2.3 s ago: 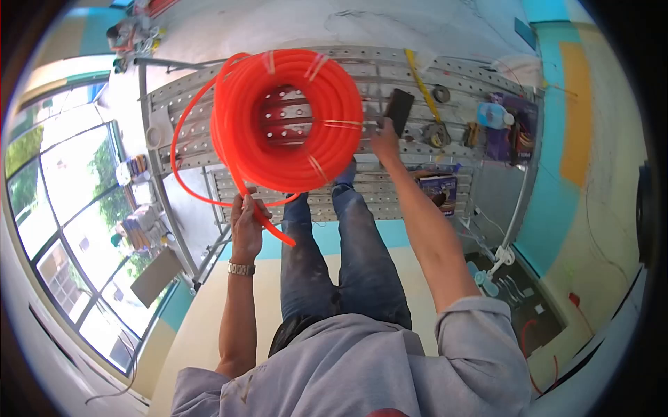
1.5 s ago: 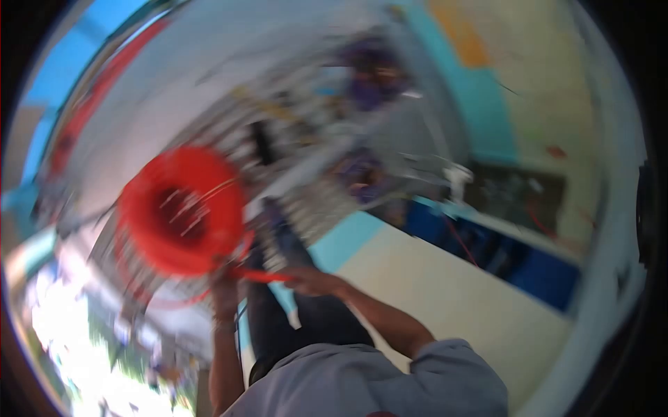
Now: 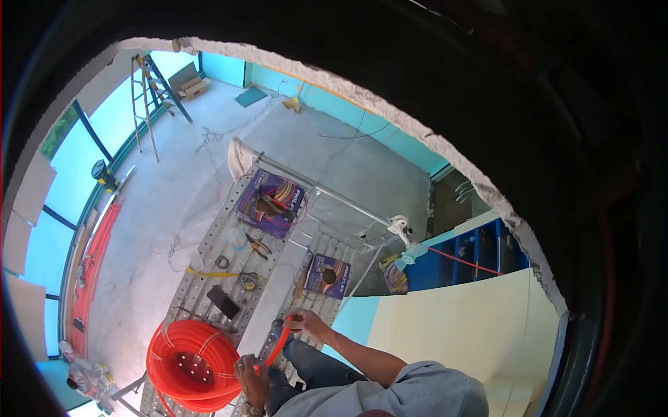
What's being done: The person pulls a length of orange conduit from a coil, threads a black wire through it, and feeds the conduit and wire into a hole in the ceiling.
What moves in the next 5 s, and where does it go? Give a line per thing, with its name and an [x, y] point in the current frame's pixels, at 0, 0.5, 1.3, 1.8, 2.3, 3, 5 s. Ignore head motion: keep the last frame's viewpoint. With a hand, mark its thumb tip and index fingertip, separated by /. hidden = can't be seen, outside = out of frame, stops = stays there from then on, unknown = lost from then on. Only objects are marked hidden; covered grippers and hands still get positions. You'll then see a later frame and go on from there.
length of orange corrugated conduit: [277, 348] [282, 350] [274, 331] [240, 318] [219, 299] [161, 292] hidden
left hand: [261, 361]/[252, 357] [280, 370]/[275, 369] [272, 355]/[264, 355] [249, 346]/[244, 348] [234, 332]/[233, 336] [188, 360]/[187, 351] unknown
right hand: [286, 322]/[285, 319] [284, 327]/[282, 324] [279, 308]/[278, 298] [406, 252]/[425, 233] [470, 263]/[501, 236] [511, 254]/[533, 227] unknown

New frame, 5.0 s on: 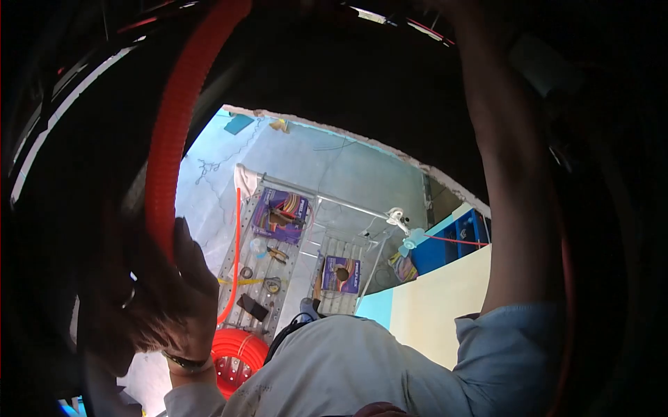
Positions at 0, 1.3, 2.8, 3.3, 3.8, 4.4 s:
length of orange corrugated conduit: [163, 188] [111, 218] [235, 297] [248, 306] [259, 328] [248, 360]
left hand: [163, 221]/[127, 194] [143, 264]/[113, 258] [165, 203]/[136, 169] [191, 207]/[138, 202] [184, 206]/[157, 170] [179, 219]/[147, 210]
right hand: outside [429, 32]/[432, 37] [475, 114]/[478, 113] [449, 103]/[453, 100] [418, 70]/[426, 67] [433, 56]/[428, 57]

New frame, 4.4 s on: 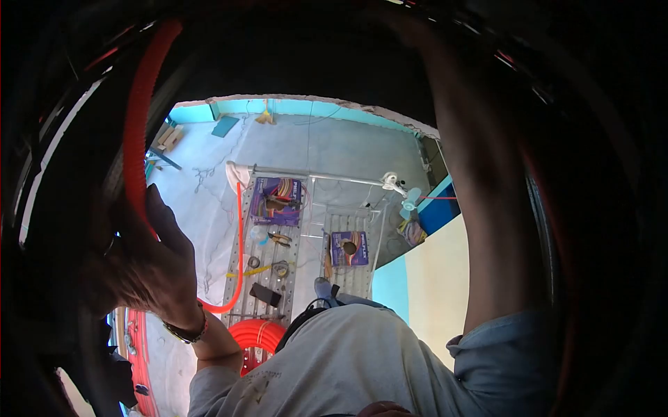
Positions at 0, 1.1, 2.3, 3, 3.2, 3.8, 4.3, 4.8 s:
length of orange corrugated conduit: [217, 310] [218, 315] [381, 248] [389, 250] [406, 238] [327, 281] [301, 284] [286, 290]
black wire: hidden hidden hidden hidden hidden [319, 165] [314, 174] [338, 157]
left hand: [146, 189]/[123, 188] [147, 192]/[126, 190] [369, 32]/[373, 17] [412, 110]/[412, 97] [361, 87]/[377, 76] [306, 210]/[313, 200] [273, 209]/[286, 200] [300, 216]/[304, 210]
right hand: [366, 11]/[364, 14] [394, 42]/[392, 41] [388, 40]/[380, 47] [398, 14]/[375, 19] [421, 38]/[385, 35] [345, 132]/[317, 130] [316, 227]/[312, 237] [330, 311]/[335, 314]

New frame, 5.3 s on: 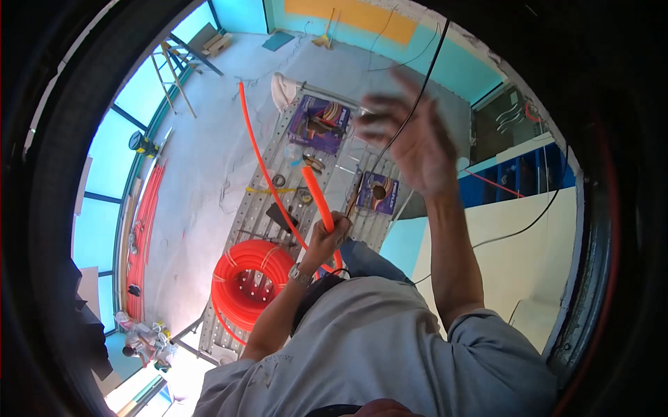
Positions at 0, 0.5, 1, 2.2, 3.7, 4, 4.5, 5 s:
length of orange corrugated conduit: [330, 269] [314, 251] [337, 184] [313, 228] [322, 234] [322, 234] [305, 216] [346, 206]
black wire: [388, 145] [383, 145] [397, 119] [408, 135] [477, 78] [389, 189] [441, 97] [440, 140]
left hand: [345, 220]/[347, 226] [337, 169]/[343, 160] [362, 180]/[365, 178] [377, 175]/[381, 165] [374, 214]/[378, 216] [368, 218]/[370, 224] [356, 177]/[365, 172] [411, 186]/[417, 183]
right hand: [419, 113]/[391, 86] [358, 193]/[354, 189] [364, 186]/[353, 169] [358, 258]/[351, 253] [374, 250]/[371, 247] [424, 138]/[398, 110] [401, 165]/[391, 153] [372, 266]/[367, 260]

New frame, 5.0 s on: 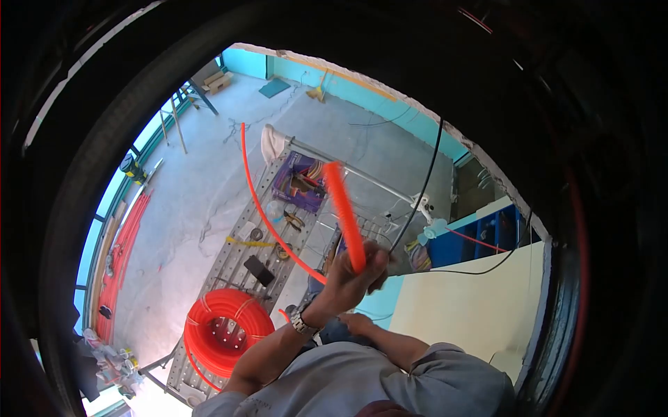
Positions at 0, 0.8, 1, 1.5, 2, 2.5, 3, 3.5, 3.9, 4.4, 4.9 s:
length of orange corrugated conduit: [317, 276] [285, 305] [288, 278] [296, 268] [282, 282] [306, 286] [283, 312] [275, 298] [294, 280] [285, 308] [317, 293]
black wire: [415, 208] [406, 180] [396, 163] [380, 205] [402, 178] [400, 218] [379, 259] [396, 203] [372, 189] [416, 151] [324, 266]
left hand: [379, 262]/[385, 258] [330, 273]/[335, 275] [336, 247]/[346, 242] [331, 275]/[335, 276] [313, 282]/[319, 281] [358, 275]/[359, 280] [332, 308]/[330, 313] [338, 259]/[347, 251] [338, 272]/[338, 280] [328, 301]/[330, 305] [324, 244]/[335, 239]
right hand: [345, 324]/[340, 318] [387, 223]/[376, 214] [346, 291]/[341, 281] [365, 278]/[359, 268] [367, 224]/[360, 215] [347, 317]/[343, 315] [466, 169]/[418, 138] [339, 301]/[337, 294] [347, 286]/[341, 275] [438, 188]/[407, 178] [328, 285]/[325, 286]

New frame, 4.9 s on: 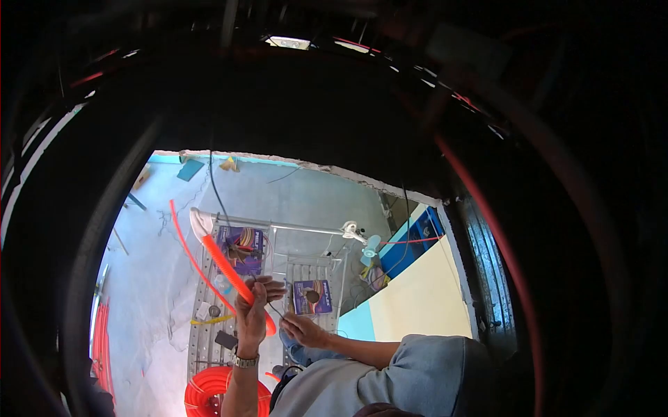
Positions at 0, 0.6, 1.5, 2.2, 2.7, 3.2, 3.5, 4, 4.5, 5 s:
length of orange corrugated conduit: [269, 325] [240, 329] [238, 321] [249, 329] [235, 352] [220, 339] [221, 340] [225, 368] [212, 362] [189, 368]
black wire: [271, 306] [224, 234] [273, 256] [262, 274] [363, 277] [365, 276] [367, 274] [362, 275] [357, 280] [355, 284]
left hand: [258, 285]/[267, 280] [268, 317]/[272, 324] [251, 314]/[258, 306] [270, 325]/[274, 335] [259, 341]/[247, 331] [239, 349]/[232, 339] [241, 349]/[233, 338] [265, 357]/[258, 344] [262, 352]/[263, 347] [227, 359]/[240, 352]
right hand: [285, 324]/[283, 326] [272, 232]/[239, 226] [285, 280]/[271, 277] [279, 259]/[257, 255] [287, 260]/[285, 254] [295, 289]/[284, 287] [297, 294]/[286, 292] [283, 314]/[276, 313] [278, 320]/[277, 320] [266, 352]/[262, 341]

